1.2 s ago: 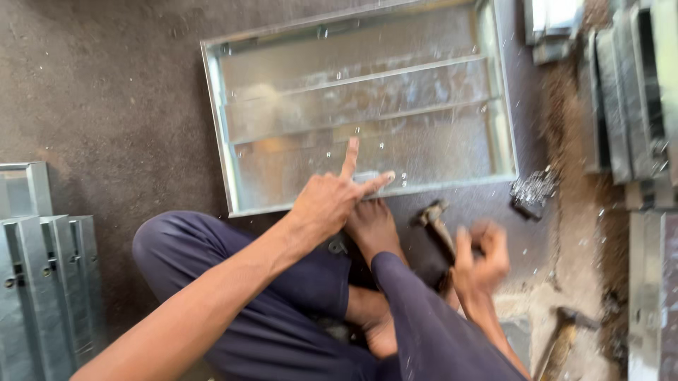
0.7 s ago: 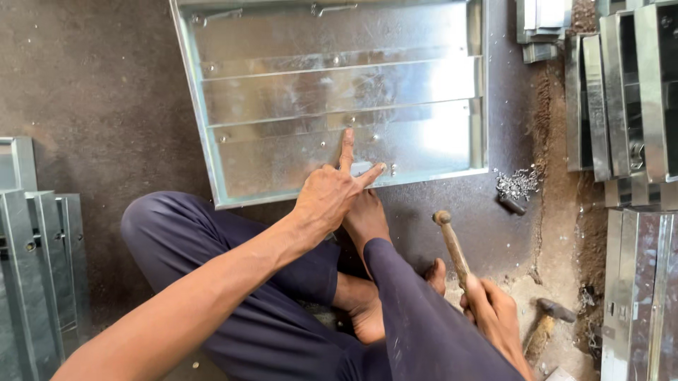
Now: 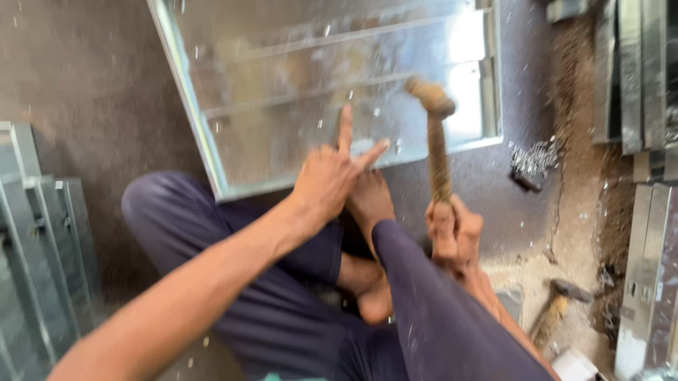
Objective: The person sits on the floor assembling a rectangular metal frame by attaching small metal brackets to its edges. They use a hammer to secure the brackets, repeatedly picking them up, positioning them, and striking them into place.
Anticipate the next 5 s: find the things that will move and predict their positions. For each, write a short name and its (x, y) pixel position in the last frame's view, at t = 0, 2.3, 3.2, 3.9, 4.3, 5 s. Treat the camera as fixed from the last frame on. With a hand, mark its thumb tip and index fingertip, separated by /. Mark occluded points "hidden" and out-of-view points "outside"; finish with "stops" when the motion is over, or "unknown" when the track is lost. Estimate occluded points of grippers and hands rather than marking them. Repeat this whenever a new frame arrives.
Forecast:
rectangular sheet-metal tray: (334, 69) hidden outside outside outside (436, 39)
wooden-handled ball-peen hammer: (438, 153) (605, 291) stops
right hand: (435, 207)/(427, 217) (476, 84)/(476, 81) outside outside outside (415, 109)/(400, 100)

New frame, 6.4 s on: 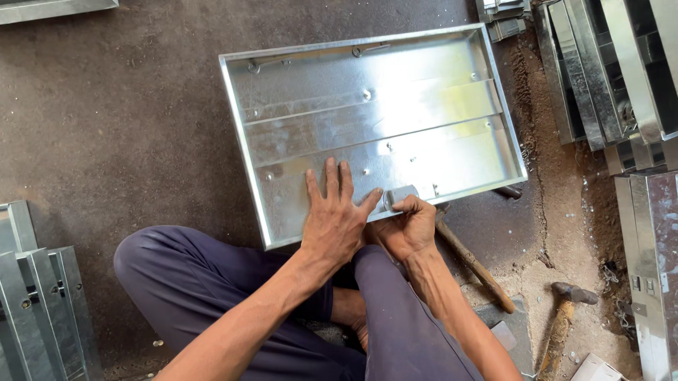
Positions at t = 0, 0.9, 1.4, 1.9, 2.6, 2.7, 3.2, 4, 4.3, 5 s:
rectangular sheet-metal tray: (373, 129) (376, 106) (419, 77) (369, 21) (372, 7) (372, 11) (421, 36) (400, 22) (422, 39) (375, 114)
wooden-handled ball-peen hammer: (471, 259) (461, 254) (487, 251) stops
left hand: (357, 215)/(378, 187) (363, 189)/(384, 166) (344, 115)/(389, 71) (292, 12)/outside (321, 18)/outside (330, 22)/outside (391, 88)/(402, 58) (375, 58)/(400, 10) (376, 79)/(401, 40) (351, 205)/(380, 169)
right hand: (398, 203)/(390, 191) (479, 286)/(490, 271) (413, 203)/(415, 188) (390, 115)/(400, 102) (364, 22)/(360, 20) (361, 29)/(365, 18) (375, 89)/(386, 56) (377, 65)/(378, 48) (386, 78)/(379, 70) (394, 182)/(387, 173)

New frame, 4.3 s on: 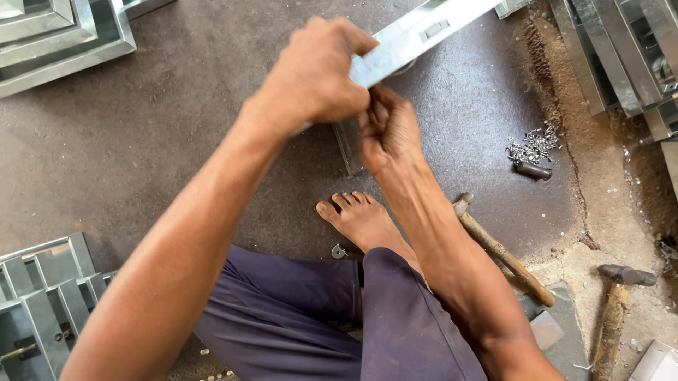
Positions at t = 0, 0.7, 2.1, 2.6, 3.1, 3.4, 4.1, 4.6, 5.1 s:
rectangular sheet-metal tray: (403, 44) (372, 122) hidden hidden (357, 30) (352, 28) (362, 22) (425, 55) (364, 118)
left hand: (358, 91)/(377, 50) (360, 214)/(384, 176) unknown
right hand: (377, 86)/(369, 80) (399, 186)/(392, 179) (389, 175)/(391, 157) (380, 157)/(378, 147) (347, 19)/(343, 16) (347, 19)/(346, 16) (357, 41)/(368, 28) (384, 123)/(378, 110) (403, 181)/(393, 179)

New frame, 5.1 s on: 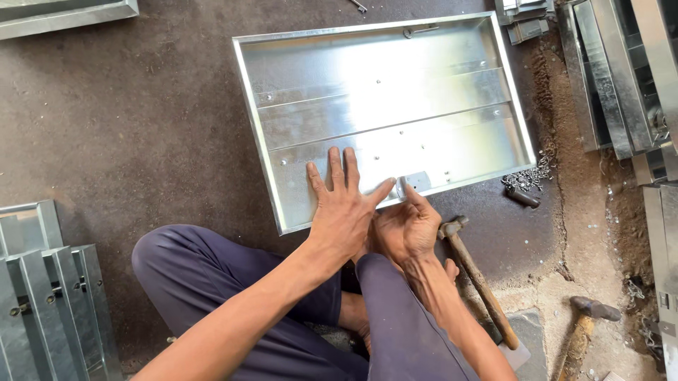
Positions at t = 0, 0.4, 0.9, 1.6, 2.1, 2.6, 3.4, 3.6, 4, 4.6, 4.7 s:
rectangular sheet-metal tray: (383, 116) (384, 124) (386, 112) (394, 105) (400, 123) (347, 101) stops
wooden-handled ball-peen hammer: (479, 284) (479, 284) (424, 209) (567, 260) (478, 246) (466, 260) stops
small metal bracket: (337, 251) (337, 251) (337, 251) (337, 251) (337, 251) (337, 251) (335, 225) (351, 204) (359, 202) (359, 210) (361, 216)
left hand: (368, 210)/(395, 171) (351, 205)/(387, 181) (355, 195)/(389, 174) (354, 195)/(389, 175) (351, 196)/(396, 168) (311, 206)/(324, 199) (340, 221)/(342, 212) (347, 204)/(347, 192) (354, 203)/(359, 197) (354, 210)/(359, 205) (355, 213)/(359, 208)
right hand: (412, 187)/(401, 183) (455, 278)/(476, 259) (443, 251)/(440, 250) (457, 234)/(462, 243) (477, 274)/(482, 284) (538, 179)/(544, 174) (446, 192)/(447, 183) (433, 185)/(432, 179) (365, 202)/(367, 192) (364, 207)/(369, 191) (367, 211)/(369, 198)

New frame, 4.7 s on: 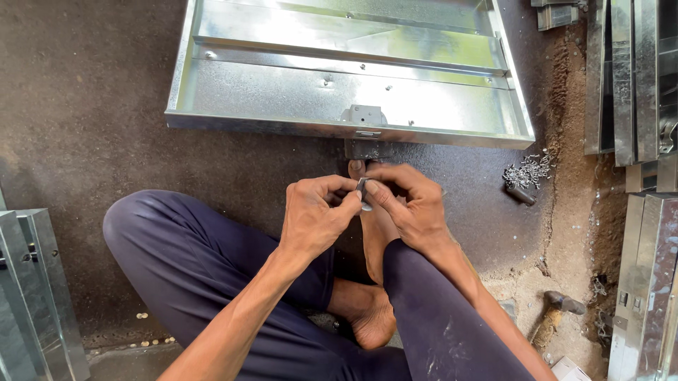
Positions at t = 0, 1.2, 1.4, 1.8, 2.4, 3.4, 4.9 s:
rectangular sheet-metal tray: (350, 61) (350, 61) (350, 61) (350, 61) (360, 61) (320, 62) (321, 79)
wooden-handled ball-peen hammer: (464, 244) (464, 244) (464, 244) (464, 244) (464, 244) (464, 244) (570, 244)
small metal bracket: (363, 193) (377, 178) (381, 174) (399, 150) (383, 157) hidden hidden
left hand: (358, 190)/(360, 183) (371, 192)/(371, 173) (371, 192)/(373, 172) (376, 153)/(387, 136) (332, 129)/(336, 120) (306, 144)/(311, 137) (304, 151)/(301, 131)
right hand: (370, 187)/(373, 173) (376, 187)/(374, 175) (381, 184)/(390, 166) (412, 152)/(416, 144) (540, 124)/(512, 125) (478, 120)/(470, 114) (417, 218)/(418, 225)

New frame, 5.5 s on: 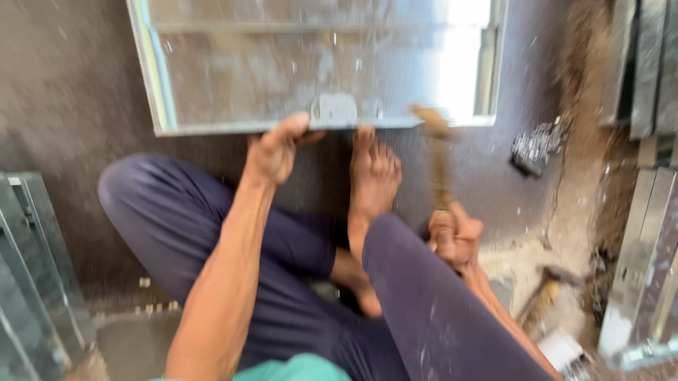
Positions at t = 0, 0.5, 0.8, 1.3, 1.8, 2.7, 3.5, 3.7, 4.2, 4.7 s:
rectangular sheet-metal tray: (323, 48) (339, 58) (330, 56) (372, 26) outside outside outside stops
wooden-handled ball-peen hammer: (442, 175) (592, 279) (571, 276) (477, 197) stops
small metal key: hidden hidden hidden hidden outside outside outside (585, 193) hidden hidden
left hand: (303, 129)/(301, 108) (304, 130)/(306, 115) (298, 133)/(299, 122) (323, 153)/(318, 137) outside (476, 175)/(484, 134) outside (596, 159)/(628, 144) (471, 158)/(475, 146) (542, 194)/(549, 175)
right hand: (444, 222)/(439, 220) (433, 186)/(429, 183) (412, 145)/(413, 143) (488, 261)/(520, 239) outside (628, 323)/(645, 335) (532, 224)/(542, 209) (620, 196)/(596, 189) outside outside

